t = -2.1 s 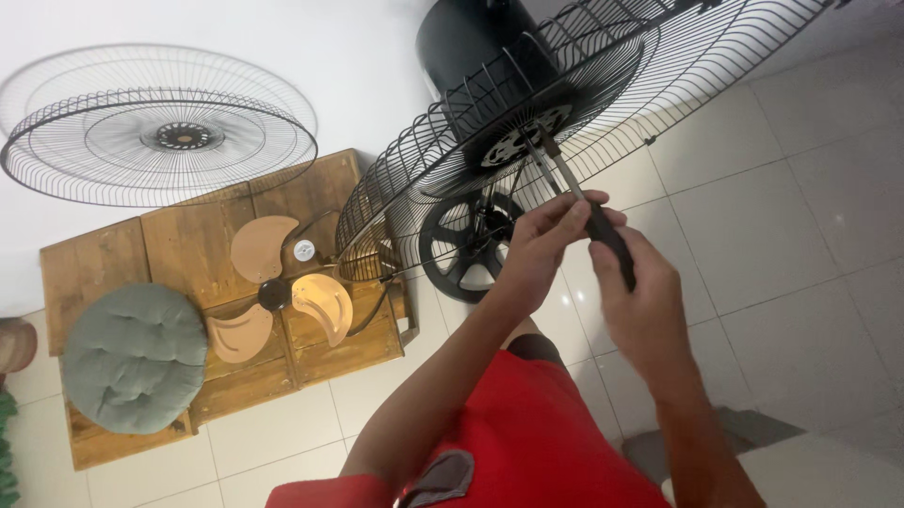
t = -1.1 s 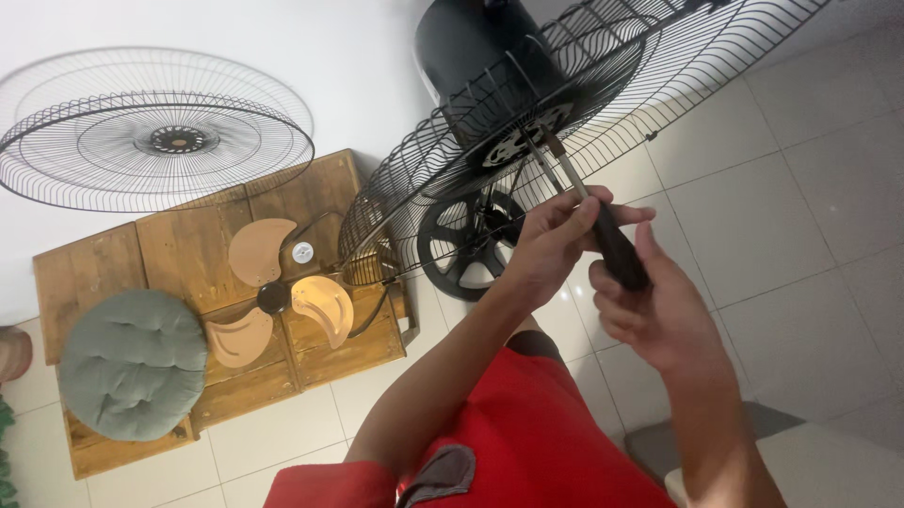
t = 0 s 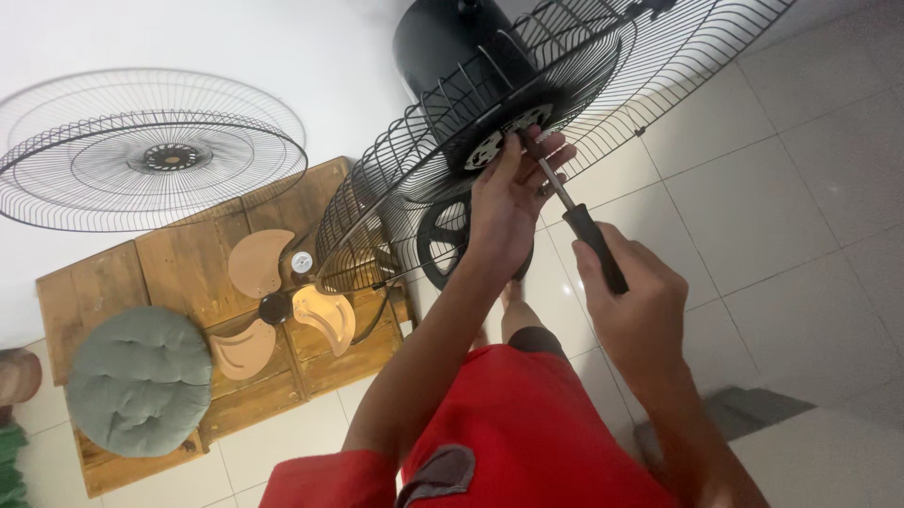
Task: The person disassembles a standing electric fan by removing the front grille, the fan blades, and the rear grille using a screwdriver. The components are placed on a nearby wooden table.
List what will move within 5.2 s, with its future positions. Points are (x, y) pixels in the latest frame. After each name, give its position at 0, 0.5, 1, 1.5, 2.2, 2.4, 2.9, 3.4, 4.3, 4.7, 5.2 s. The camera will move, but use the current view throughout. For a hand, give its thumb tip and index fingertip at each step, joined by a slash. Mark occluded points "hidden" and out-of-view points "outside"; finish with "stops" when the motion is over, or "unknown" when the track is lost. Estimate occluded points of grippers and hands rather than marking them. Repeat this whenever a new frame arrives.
black-handled screwdriver: (575, 213) (571, 215) (574, 219) (579, 210) (574, 212) (583, 209) (577, 221) (594, 208) (661, 212) (648, 170) (666, 149)
left hand: (511, 138)/(543, 132) (511, 125)/(529, 129) (517, 134)/(533, 131) (516, 127)/(534, 129) (518, 132)/(541, 125) (516, 130)/(532, 127) (519, 134)/(534, 133) (520, 127)/(539, 127) (533, 144)/(547, 150) (483, 135)/(493, 134) (481, 107)/(482, 125)
right hand: (581, 244)/(592, 232) (586, 234)/(557, 241) (596, 218)/(551, 237) (571, 225)/(588, 204) (574, 222)/(563, 232) (569, 220)/(589, 198) (594, 205)/(563, 226) (582, 219)/(599, 190) (665, 210)/(647, 221) (654, 170)/(638, 189) (672, 146)/(657, 168)

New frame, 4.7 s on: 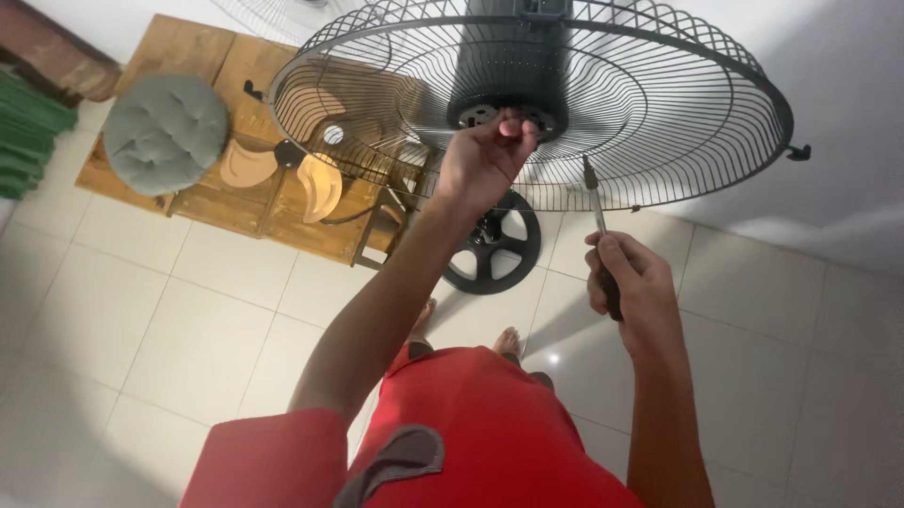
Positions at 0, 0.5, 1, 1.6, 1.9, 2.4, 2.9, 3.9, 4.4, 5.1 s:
black-handled screwdriver: (603, 236) (631, 229) (605, 220) (561, 193) (553, 193) (552, 195) (555, 200) (493, 227) (366, 288) (297, 259)
small metal screw: hidden hidden hidden hidden hidden hidden hidden (388, 196) (247, 265) (263, 271)
left hand: (501, 110)/(508, 115) (513, 84)/(507, 101) (474, 80)/(488, 91) (469, 88)/(467, 107) (461, 83)/(479, 93) (454, 72)/(469, 77) (456, 65)/(472, 80) (367, 192)/(389, 200) (241, 270)/(253, 268) (266, 266)/(271, 269)
right hand: (605, 239)/(587, 246) (636, 230)/(615, 240) (608, 218)/(591, 230) (563, 194)/(550, 208) (557, 194)/(544, 209) (556, 195)/(544, 211) (558, 198)/(546, 212) (495, 226)/(490, 241) (364, 305)/(368, 309) (287, 267)/(294, 272)

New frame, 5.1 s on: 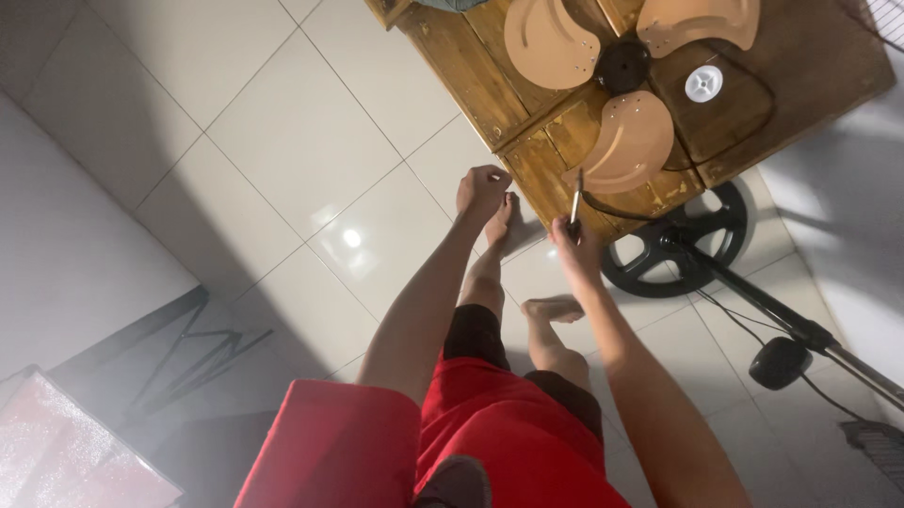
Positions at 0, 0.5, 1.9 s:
black-handled screwdriver: (575, 216) (580, 196) (640, 300)
small metal screw: (496, 178) (521, 159) (595, 157)
left hand: (507, 176)/(504, 177) (520, 166)/(519, 163) (575, 225)/(584, 211)
right hand: (556, 218)/(555, 225) (563, 196)/(562, 206) (618, 288)/(613, 294)

